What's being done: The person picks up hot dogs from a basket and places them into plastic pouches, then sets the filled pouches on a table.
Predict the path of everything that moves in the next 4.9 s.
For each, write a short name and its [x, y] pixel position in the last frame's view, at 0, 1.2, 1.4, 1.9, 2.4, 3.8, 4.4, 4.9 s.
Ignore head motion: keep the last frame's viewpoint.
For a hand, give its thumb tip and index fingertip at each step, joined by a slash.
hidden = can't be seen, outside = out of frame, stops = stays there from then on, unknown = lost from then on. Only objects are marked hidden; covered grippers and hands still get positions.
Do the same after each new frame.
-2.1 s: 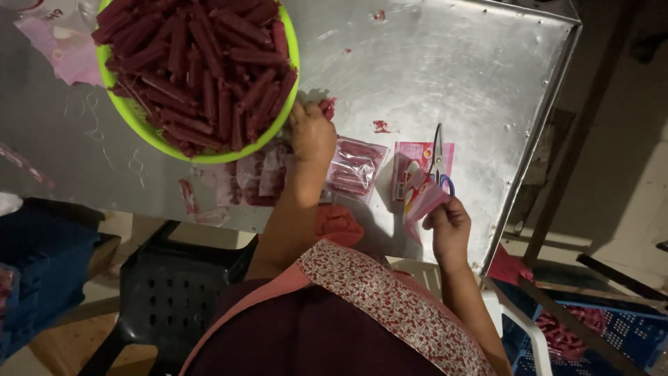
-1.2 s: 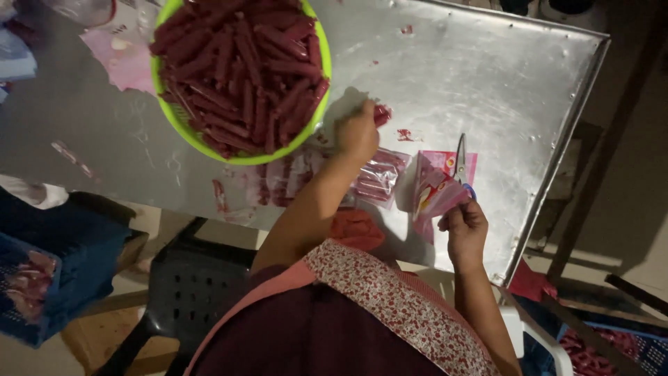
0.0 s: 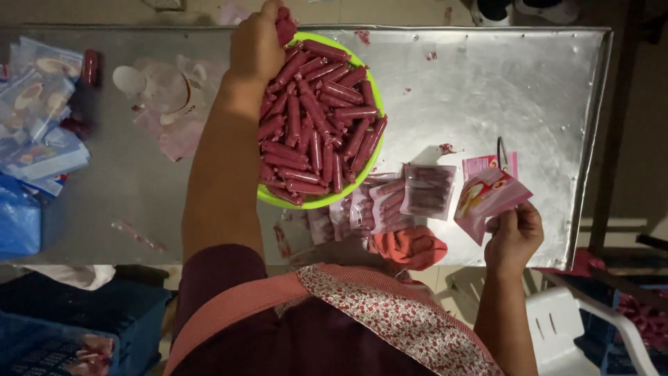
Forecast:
pink printed plastic pouch: [488, 201] [385, 207] [382, 214] [389, 213] [387, 209] [423, 208] [420, 200] [425, 207]
bunch of red hot dogs: [283, 25] [358, 225] [360, 222] [371, 216] [385, 212] [421, 209] [420, 200] [425, 209]
left hand: [278, 44]/[279, 6] [368, 245]/[369, 220] [370, 240]/[372, 220] [369, 234]/[375, 206] [384, 212]/[391, 208] [414, 214]/[412, 183] [405, 210]/[398, 186] [427, 203]/[413, 184]
right hand: [507, 208]/[510, 203] [379, 206]/[373, 196] [386, 207]/[382, 197] [390, 214]/[385, 201] [402, 211]/[393, 198] [423, 206]/[427, 198] [470, 185]/[479, 181] [499, 191]/[498, 189]

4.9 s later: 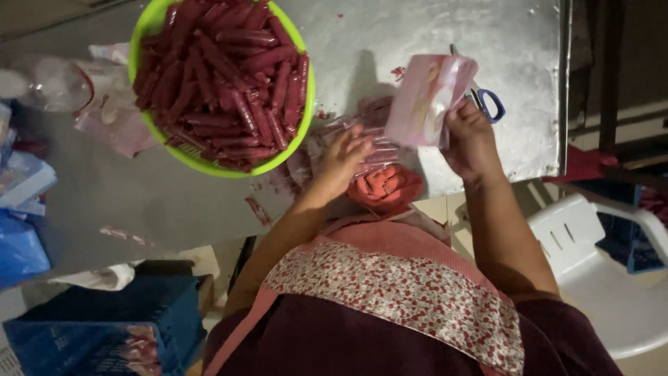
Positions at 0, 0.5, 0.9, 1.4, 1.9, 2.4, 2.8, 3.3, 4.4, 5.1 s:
pink printed plastic pouch: [430, 99] [359, 147] [341, 155] [353, 155] [363, 155] [353, 133] [325, 131] [320, 124] [321, 138] [321, 133]
bunch of red hot dogs: hidden hidden hidden hidden [277, 59] [283, 60] [310, 153] [308, 138] [320, 134] [325, 135]
left hand: [370, 141]/[360, 124] [367, 151]/[368, 134] [351, 172]/[344, 153] [331, 154]/[319, 132] [295, 78]/[285, 43] [287, 83]/[276, 38] [315, 170]/[323, 124] [312, 160]/[316, 121] [247, 72]/[235, 33] [321, 137]/[324, 120]
right hand: [447, 108]/[447, 106] [361, 150]/[362, 150] [338, 153]/[343, 166] [376, 139]/[379, 141] [379, 149]/[378, 151] [367, 114]/[363, 111] [330, 109]/[327, 102] [326, 118]/[319, 113] [341, 118]/[337, 117] [316, 133]/[317, 132]

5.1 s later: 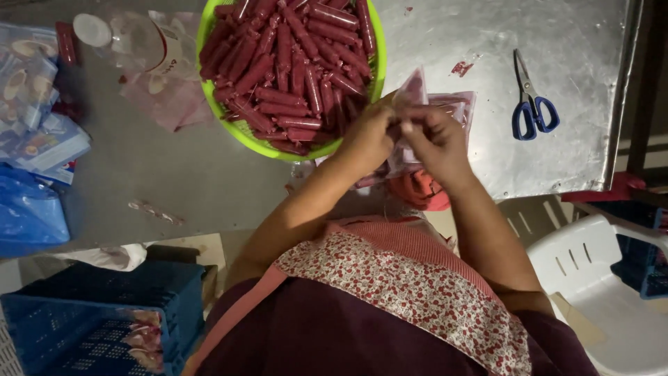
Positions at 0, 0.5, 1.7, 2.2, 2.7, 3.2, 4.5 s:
pink printed plastic pouch: [408, 117] [424, 125] [479, 123] [474, 113] [471, 112] [469, 108] [473, 122]
pink printed plastic pouch: hidden hidden hidden [166, 103] [170, 100] [167, 97] [288, 192]
bunch of red hot dogs: [409, 120] [418, 128] [479, 123] [471, 117] [471, 112] [469, 108] [473, 122]
left hand: [399, 123]/[406, 106] [404, 118]/[430, 101] [340, 141]/[343, 132] [179, 137]/[172, 126] [170, 80]/[176, 81] [172, 84]/[169, 83] [260, 199]/[260, 200]
right hand: [407, 116]/[406, 116] [411, 139]/[409, 121] [506, 110]/[512, 107] [465, 115]/[466, 105] [470, 132]/[470, 124] [456, 129]/[453, 122] [282, 152]/[268, 170]

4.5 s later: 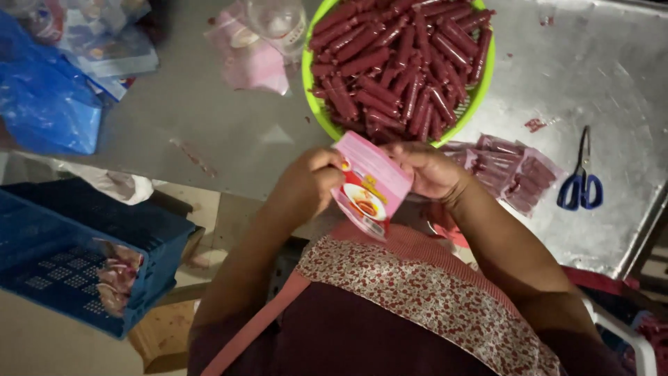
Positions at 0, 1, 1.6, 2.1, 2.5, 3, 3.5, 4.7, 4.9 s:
pink printed plastic pouch: [369, 185] [430, 166] [485, 182] [464, 183] [441, 185] [443, 187] [445, 191] [455, 185] [491, 172]
left hand: [331, 182]/[330, 182] [421, 178]/[420, 173] [390, 136]/[412, 120] [388, 138]/[405, 122] [389, 119]/[397, 106] [416, 132]/[417, 114] [411, 141]/[422, 135] [436, 92]/[432, 47] [434, 95]/[423, 45]
right hand: [389, 146]/[362, 158] [448, 169]/[451, 167] [522, 179]/[523, 179] [494, 177]/[490, 183] [468, 176]/[465, 175] [469, 179]/[464, 180] [471, 186]/[467, 186] [485, 180]/[481, 185] [528, 175]/[524, 177]

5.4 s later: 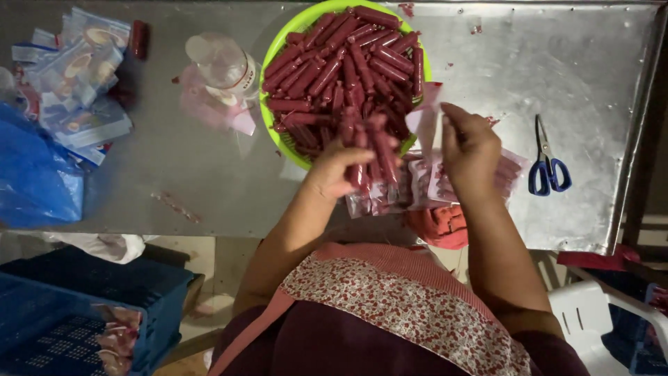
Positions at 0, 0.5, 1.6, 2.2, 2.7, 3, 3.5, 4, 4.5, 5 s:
pink printed plastic pouch: [430, 141] [416, 154] [408, 159] [401, 142] [405, 156] [458, 171] [494, 179] [501, 173] [500, 172] [504, 177]
pink printed plastic pouch: [213, 107] [213, 107] [213, 107] [213, 107] [213, 107] [213, 107] [213, 107] [213, 107] [204, 90] [177, 101]
bunch of red hot dogs: [369, 151] [385, 157] [408, 162] [403, 142] [407, 156] [458, 171] [492, 178] [499, 173] [500, 172] [504, 177]
left hand: [391, 150]/[384, 130] [401, 168]/[408, 129] [394, 150]/[417, 133] [404, 142]/[416, 106] [411, 169]/[407, 138] [393, 157]/[390, 134] [270, 126]/[266, 118] [226, 124]/[215, 110] [219, 119]/[219, 118] [187, 135]/[186, 132]
right hand: [447, 123]/[445, 107] [424, 127]/[418, 115] [463, 142]/[462, 123] [427, 146]/[418, 129] [445, 139]/[419, 135] [504, 153]/[468, 148] [508, 170]/[534, 158] [488, 170]/[494, 154] [478, 179]/[484, 164] [422, 160]/[422, 149]

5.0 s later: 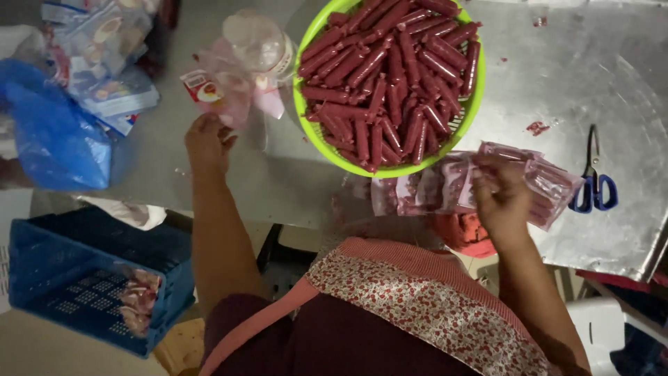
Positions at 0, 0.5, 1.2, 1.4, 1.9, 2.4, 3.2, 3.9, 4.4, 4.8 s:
pink printed plastic pouch: [219, 94] [337, 148] [461, 189] [463, 197] [495, 192] [498, 200] [499, 196] [453, 186] [458, 195] [454, 194]
bunch of red hot dogs: hidden hidden hidden hidden hidden [386, 64] [382, 64] [412, 169] [418, 205] [439, 186]
left hand: [220, 119]/[218, 115] [336, 171]/[336, 161] [430, 208]/[425, 183] [442, 214]/[441, 203] [411, 122]/[411, 72] [406, 113]/[416, 62] [385, 85]/[400, 67] [425, 163]/[432, 140] [445, 198]/[458, 164] [436, 193]/[440, 162]
right hand: [469, 174]/[472, 163] [380, 173]/[363, 177] [450, 201]/[463, 203] [452, 195]/[452, 210] [512, 191]/[511, 189] [514, 196]/[514, 191] [517, 192]/[520, 185] [459, 154]/[456, 142] [459, 158]/[453, 150] [459, 167]/[454, 166]

